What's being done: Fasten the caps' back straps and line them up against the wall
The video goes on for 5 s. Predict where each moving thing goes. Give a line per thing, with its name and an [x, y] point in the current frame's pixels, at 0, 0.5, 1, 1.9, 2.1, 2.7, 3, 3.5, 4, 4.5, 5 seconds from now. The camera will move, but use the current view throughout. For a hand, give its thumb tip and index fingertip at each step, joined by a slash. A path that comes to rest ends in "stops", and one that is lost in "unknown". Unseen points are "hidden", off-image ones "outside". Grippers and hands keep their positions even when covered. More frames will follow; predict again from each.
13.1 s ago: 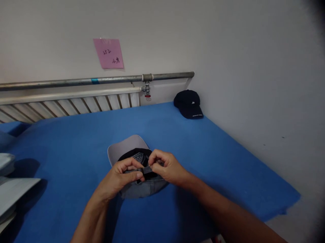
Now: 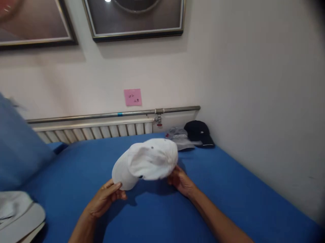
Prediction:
white baseball cap with small dark logo: [146, 162] [162, 185] [155, 184] [148, 181] [146, 179] [145, 184] [146, 186] [146, 187] [145, 187] [146, 190] [147, 191]
left hand: [122, 182]/[126, 183] [133, 164]/[131, 157] [157, 197]/[155, 189] [136, 179]/[139, 181] [135, 178]/[137, 180] [142, 185]/[145, 189] [146, 189]/[147, 195] [149, 190]/[149, 197] [140, 184]/[140, 186] stops
right hand: [170, 168]/[169, 164] [173, 173]/[173, 173] [164, 178]/[165, 177] [172, 176]/[168, 173] [163, 214]/[153, 206] [157, 188]/[154, 193] [149, 186]/[152, 189] [149, 188]/[151, 191] [151, 184]/[152, 188] [149, 187]/[150, 192] [148, 189]/[150, 193]

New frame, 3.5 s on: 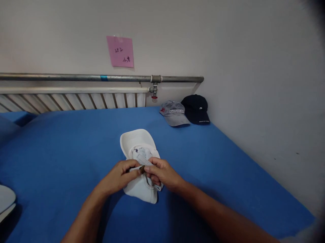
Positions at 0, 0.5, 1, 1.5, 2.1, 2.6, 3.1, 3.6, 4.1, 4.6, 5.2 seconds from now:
white baseball cap with small dark logo: [141, 166] [140, 167] [141, 171] [142, 171] [142, 171] [143, 171] [143, 171] [144, 172] [144, 172] [147, 176] [148, 180]
left hand: [144, 169]/[144, 175] [133, 164]/[133, 165] [134, 167]/[134, 163] [134, 165]/[132, 163] [135, 166]/[136, 163] [137, 165]/[138, 165] [137, 165]/[136, 164] [138, 170]/[136, 167] [140, 173]/[138, 169] [134, 175]/[135, 171] [145, 181]/[145, 179]
right hand: [144, 168]/[147, 169] [148, 164]/[147, 167] [145, 167]/[146, 171] [143, 169]/[145, 171] [141, 172]/[143, 174] [141, 172]/[144, 174] [143, 171]/[144, 172] [145, 177]/[146, 178] [144, 176]/[145, 177] [151, 175]/[149, 174] [156, 179]/[154, 178]

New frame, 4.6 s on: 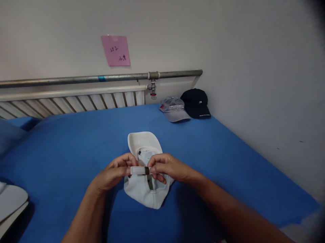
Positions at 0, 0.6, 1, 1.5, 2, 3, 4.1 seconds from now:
left hand: [134, 171]/[135, 167] [145, 176]/[146, 174] [149, 177]/[144, 177] [149, 174]/[144, 177] [149, 173]/[144, 176] [153, 182]/[145, 180] [142, 172]/[144, 173]
right hand: [151, 170]/[150, 169] [156, 174]/[154, 173] [157, 174]/[154, 169] [154, 175]/[155, 169] [151, 174]/[150, 170] [150, 176]/[152, 173] [159, 162]/[159, 163]

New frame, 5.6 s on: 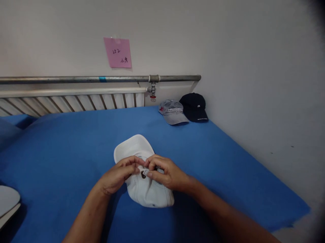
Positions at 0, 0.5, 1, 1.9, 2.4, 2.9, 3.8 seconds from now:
left hand: [141, 170]/[144, 164] [143, 170]/[144, 160] [143, 181]/[148, 158] [147, 172]/[146, 159] [144, 168]/[143, 157] [148, 175]/[147, 166] [146, 169]/[148, 171]
right hand: [147, 173]/[153, 175] [151, 174]/[154, 177] [152, 173]/[154, 177] [150, 170]/[148, 174] [151, 170]/[148, 164] [149, 172]/[148, 168] [158, 166]/[159, 166]

